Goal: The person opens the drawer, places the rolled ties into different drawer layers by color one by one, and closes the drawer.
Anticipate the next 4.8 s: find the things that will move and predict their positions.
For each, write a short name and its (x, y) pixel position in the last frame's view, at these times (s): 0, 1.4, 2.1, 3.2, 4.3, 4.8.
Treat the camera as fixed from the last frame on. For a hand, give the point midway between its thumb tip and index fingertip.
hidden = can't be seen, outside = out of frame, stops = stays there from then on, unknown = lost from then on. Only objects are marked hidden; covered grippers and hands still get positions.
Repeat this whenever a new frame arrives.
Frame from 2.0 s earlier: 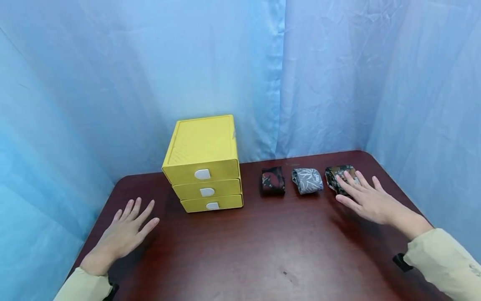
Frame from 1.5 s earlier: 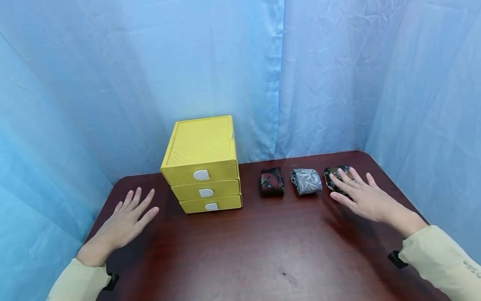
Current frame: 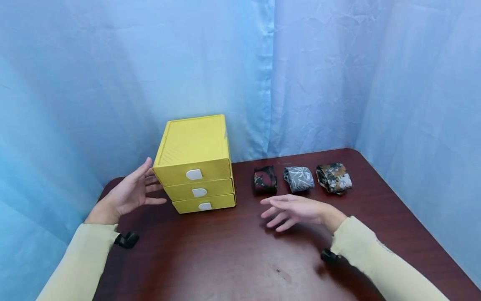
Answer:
yellow plastic drawer with white handle: (205, 204) (205, 204) (205, 202) (204, 203) (204, 207) (204, 214)
right hand: (270, 201) (209, 211) (205, 207) (206, 205) (205, 211) (205, 221)

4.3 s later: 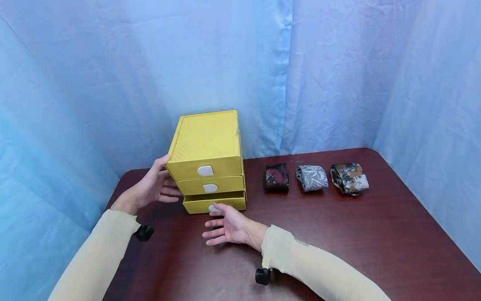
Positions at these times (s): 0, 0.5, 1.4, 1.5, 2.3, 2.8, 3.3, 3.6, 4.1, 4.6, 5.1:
yellow plastic drawer with white handle: (215, 203) (214, 210) (215, 217) (215, 219) (213, 227) stops
right hand: (215, 207) (215, 216) (216, 231) (216, 233) (214, 248) (214, 256) (213, 256) (213, 257) (216, 262) (238, 290) (270, 267)

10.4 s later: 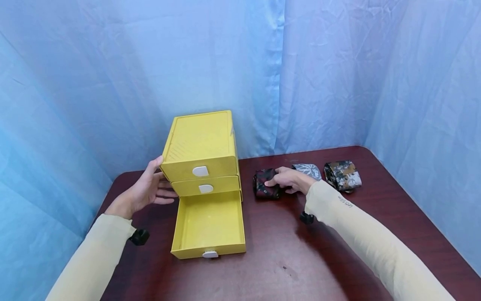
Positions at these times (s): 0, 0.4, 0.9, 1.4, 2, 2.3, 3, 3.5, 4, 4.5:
dark red patterned rolled tie: (266, 185) (265, 185) (264, 186) (265, 185) (265, 187) (265, 187) (270, 193) (269, 202) (265, 204) (261, 205)
right hand: (272, 178) (272, 183) (269, 180) (269, 178) (269, 182) (271, 178) (273, 184) (272, 191) (266, 197) (262, 199)

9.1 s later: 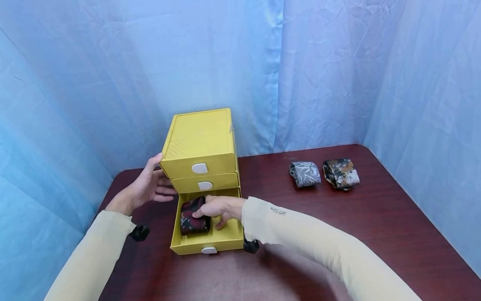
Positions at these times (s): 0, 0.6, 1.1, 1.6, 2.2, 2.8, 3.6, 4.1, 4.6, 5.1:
yellow plastic drawer with white handle: (211, 232) (211, 232) (211, 232) (211, 232) (211, 232) (211, 232) (212, 229) (212, 229) (211, 225) (212, 223)
right hand: (201, 213) (208, 206) (211, 215) (214, 233) (218, 255) (215, 257) (212, 252) (210, 251) (208, 245) (209, 240)

